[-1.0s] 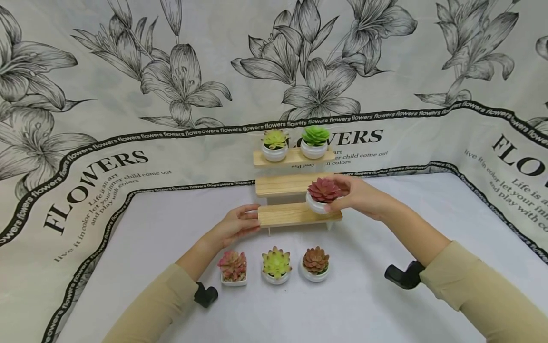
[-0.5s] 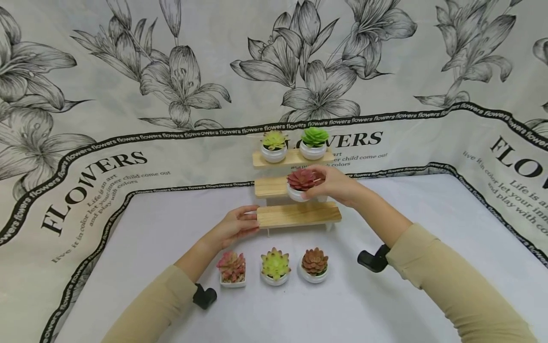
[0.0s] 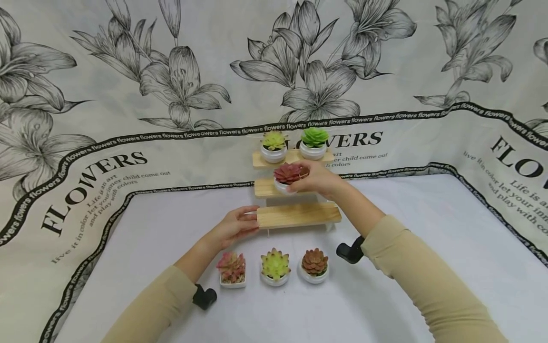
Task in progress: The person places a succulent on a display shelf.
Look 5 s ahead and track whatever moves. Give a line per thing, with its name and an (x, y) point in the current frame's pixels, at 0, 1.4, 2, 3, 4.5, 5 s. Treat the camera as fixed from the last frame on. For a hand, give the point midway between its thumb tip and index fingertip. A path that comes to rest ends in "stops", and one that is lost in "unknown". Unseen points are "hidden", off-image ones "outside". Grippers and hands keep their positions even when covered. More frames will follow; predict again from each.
dark red succulent in round white pot: (289, 178) (279, 177) stops
right hand: (296, 179) (288, 179) (297, 176) (323, 193) (324, 256) (321, 265)

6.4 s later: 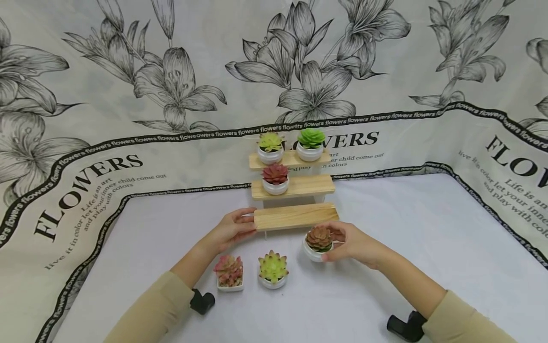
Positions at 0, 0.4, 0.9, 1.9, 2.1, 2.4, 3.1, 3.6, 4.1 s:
brown succulent in round white pot: (319, 243) (325, 224) (327, 203) (321, 184) (320, 180) (319, 178) (314, 176) stops
right hand: (326, 241) (333, 222) (335, 203) (330, 183) (328, 181) (327, 178) (323, 175) stops

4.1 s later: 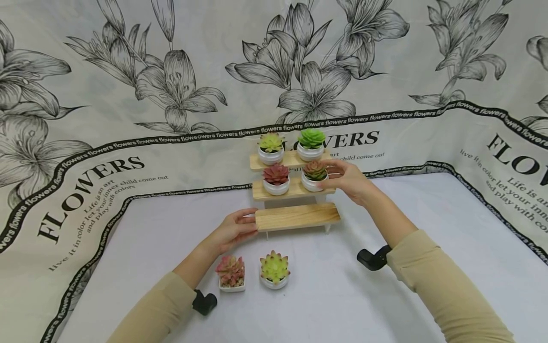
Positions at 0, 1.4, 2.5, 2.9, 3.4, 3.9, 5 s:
right hand: (327, 174) (338, 199) (317, 237) (308, 248) (292, 260) (284, 268) (283, 270)

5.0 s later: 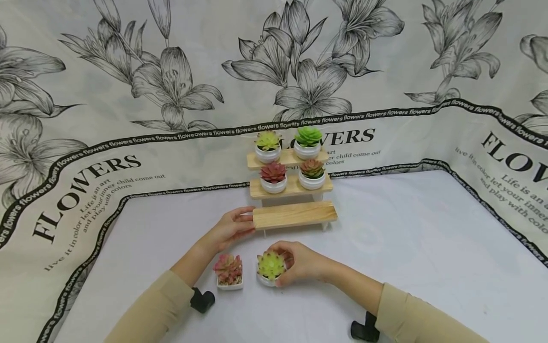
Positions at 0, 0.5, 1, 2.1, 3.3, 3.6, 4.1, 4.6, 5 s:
yellow-green succulent in round white pot: (271, 268) (273, 265) (274, 259) (279, 225) (275, 212) stops
right hand: (280, 268) (281, 265) (282, 258) (289, 223) (285, 210) (284, 210) (284, 209) (289, 208) (296, 212)

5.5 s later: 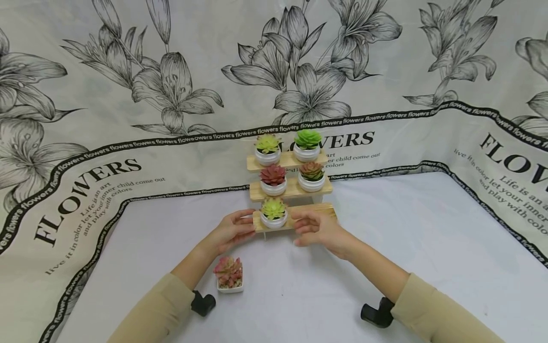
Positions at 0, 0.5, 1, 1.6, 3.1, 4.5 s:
pink succulent in square white pot: (230, 274) (230, 274) (230, 274) (230, 274) (229, 274) (250, 269)
right hand: (301, 228) (292, 243) (278, 257) (261, 265) (243, 276) (262, 272)

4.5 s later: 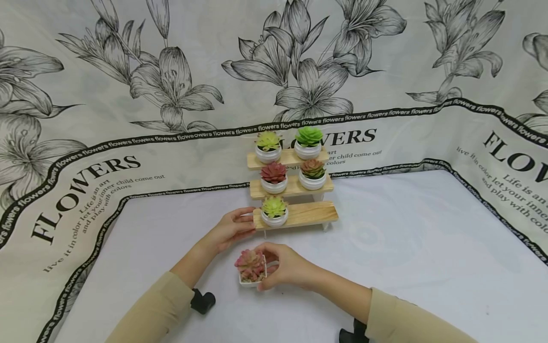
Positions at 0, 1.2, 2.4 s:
pink succulent in square white pot: (251, 267) (290, 254) (314, 219)
right hand: (263, 270) (299, 254) (324, 220)

